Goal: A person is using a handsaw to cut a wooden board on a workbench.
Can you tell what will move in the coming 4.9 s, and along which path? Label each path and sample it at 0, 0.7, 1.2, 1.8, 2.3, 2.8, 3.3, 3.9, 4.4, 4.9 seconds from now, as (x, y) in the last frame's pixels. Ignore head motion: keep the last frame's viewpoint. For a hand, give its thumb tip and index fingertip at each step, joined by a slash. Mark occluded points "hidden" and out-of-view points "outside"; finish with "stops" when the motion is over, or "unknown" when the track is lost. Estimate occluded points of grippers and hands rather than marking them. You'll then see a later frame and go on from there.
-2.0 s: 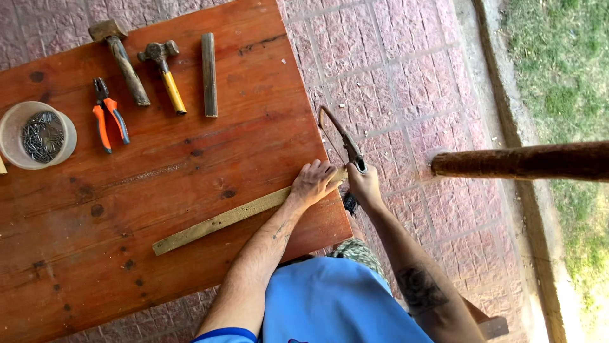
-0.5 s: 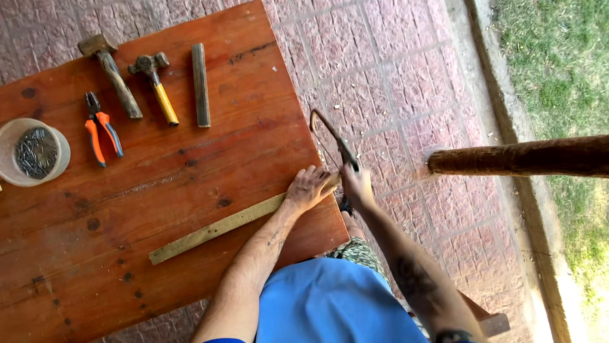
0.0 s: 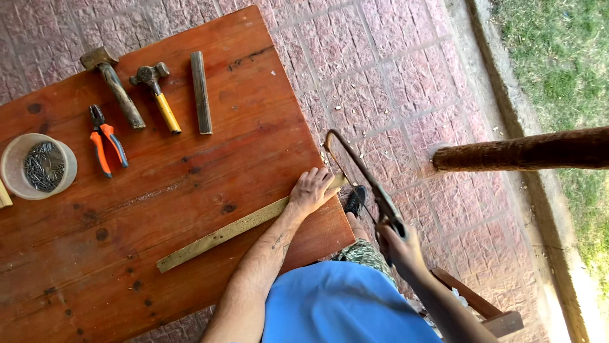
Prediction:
metal-framed hacksaw: (369, 183) (365, 185) (365, 188) (340, 144) (337, 143) (352, 167) (361, 178) (361, 177) (344, 147) (341, 139)
right hand: (378, 228)/(385, 249) (379, 239)/(379, 247) (373, 237)/(381, 255) (345, 179)/(350, 194) (343, 178)/(347, 188) (361, 203)/(369, 219) (373, 225)/(385, 241) (372, 227)/(379, 244) (352, 189)/(355, 201) (349, 181)/(353, 193)

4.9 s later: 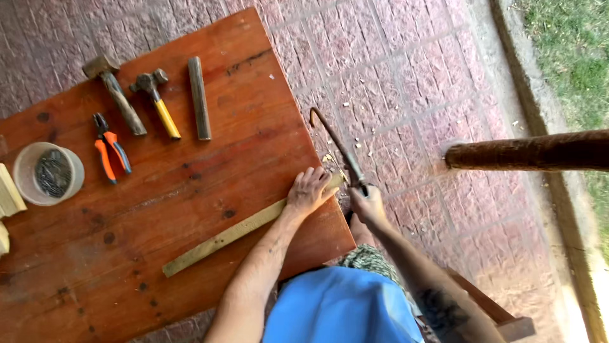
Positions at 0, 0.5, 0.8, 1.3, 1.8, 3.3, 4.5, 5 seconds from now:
metal-framed hacksaw: (341, 149) (349, 177) (345, 167) (338, 151) (339, 149) (342, 157) (346, 153) (355, 169)
right hand: (349, 191)/(353, 204) (358, 219)/(368, 235) (351, 208)/(358, 219) (343, 185)/(345, 196) (345, 179)/(349, 189) (349, 187)/(356, 200) (352, 188)/(353, 202) (368, 215)/(371, 229)

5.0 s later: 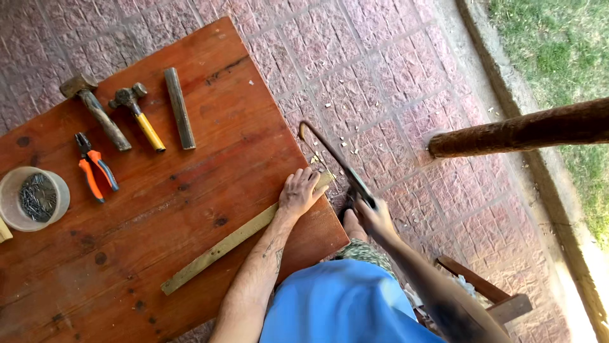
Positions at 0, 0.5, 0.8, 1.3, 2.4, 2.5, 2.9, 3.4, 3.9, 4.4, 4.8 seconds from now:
metal-framed hacksaw: (339, 160) (389, 152) (391, 170) (366, 177) (348, 197) (348, 197) (348, 196) (312, 144) (318, 166) (335, 174) (311, 142)
left hand: (327, 189)/(317, 177) (326, 184)/(317, 168) (330, 187)/(314, 174) (319, 194)/(305, 184) (327, 188)/(316, 174) (327, 189)/(315, 174) (325, 187)/(314, 176) stops
right hand: (356, 204)/(359, 217) (392, 189)/(394, 208) (390, 211)/(392, 227) (372, 222)/(378, 240) (365, 244)/(370, 257) (366, 245)/(370, 256) (368, 242)/(371, 255) (323, 177)/(329, 186) (327, 206)/(333, 216) (351, 214)/(360, 230) (316, 174)/(324, 184)

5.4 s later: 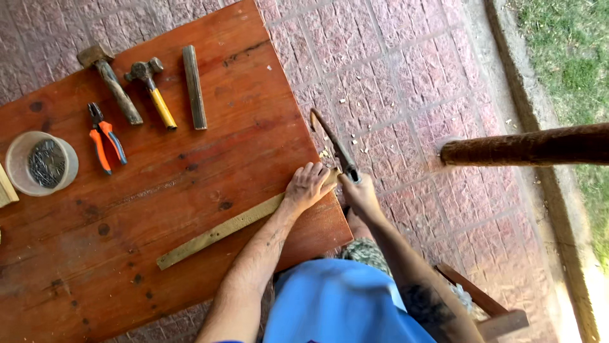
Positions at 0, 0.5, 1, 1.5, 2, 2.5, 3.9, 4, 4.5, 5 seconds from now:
metal-framed hacksaw: (336, 143) (336, 144) (351, 163) (357, 175) (352, 167) (344, 154) (349, 159) (362, 183) (342, 147) (332, 136)
right hand: (339, 179)/(344, 192) (347, 180)/(352, 192) (367, 213)/(370, 226) (368, 228)/(374, 247) (363, 215)/(369, 233) (351, 194)/(357, 211) (360, 205)/(364, 220) (373, 237)/(381, 255) (346, 188)/(350, 201) (338, 174)/(340, 185)

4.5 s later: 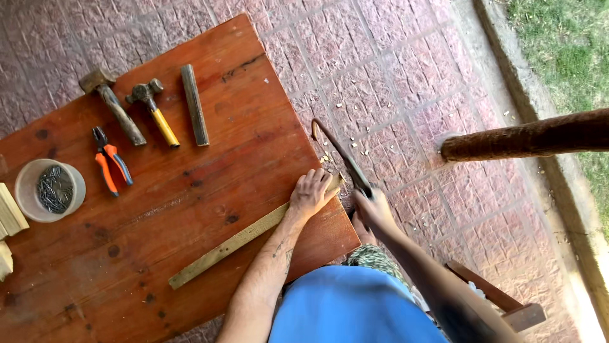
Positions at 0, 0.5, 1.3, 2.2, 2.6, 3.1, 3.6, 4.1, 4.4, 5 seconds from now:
metal-framed hacksaw: (344, 157) (334, 147) (367, 191) (336, 147) (371, 187) (373, 195) (364, 181) (351, 160) (343, 160) (337, 153)
right hand: (352, 197)/(356, 210) (342, 184)/(345, 195) (384, 242)/(389, 255) (346, 179)/(347, 191) (384, 236)/(394, 252) (386, 247)/(394, 267) (377, 228)/(381, 243) (359, 203)/(360, 216) (351, 202)/(356, 215) (352, 194)/(353, 207)

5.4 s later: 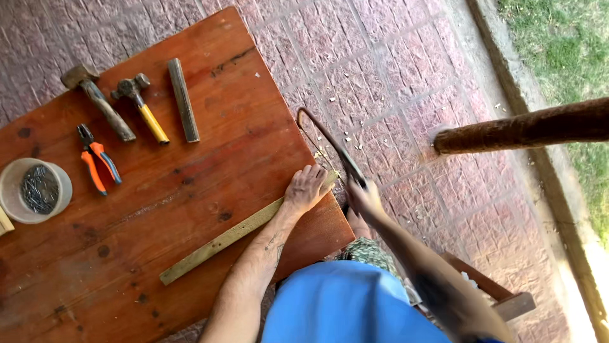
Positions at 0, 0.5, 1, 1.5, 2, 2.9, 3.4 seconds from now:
metal-framed hacksaw: (335, 147) (336, 142) (346, 169) (355, 176) (345, 170) (375, 190) (337, 190)
long narrow wooden board: (248, 226) (249, 226) (249, 226) (251, 227) (252, 228) (221, 241) (213, 239)
left hand: (328, 191)/(324, 176) (334, 185)/(324, 174) (331, 188)/(322, 176) (334, 189)/(325, 179) (336, 193)/(328, 180) (288, 172)/(271, 162) (213, 255)/(194, 246)
right hand: (345, 183)/(350, 198) (343, 176)/(346, 188) (358, 210)/(365, 228) (368, 224)/(376, 240) (354, 207)/(361, 220) (385, 241)/(395, 258) (359, 238)/(381, 253)

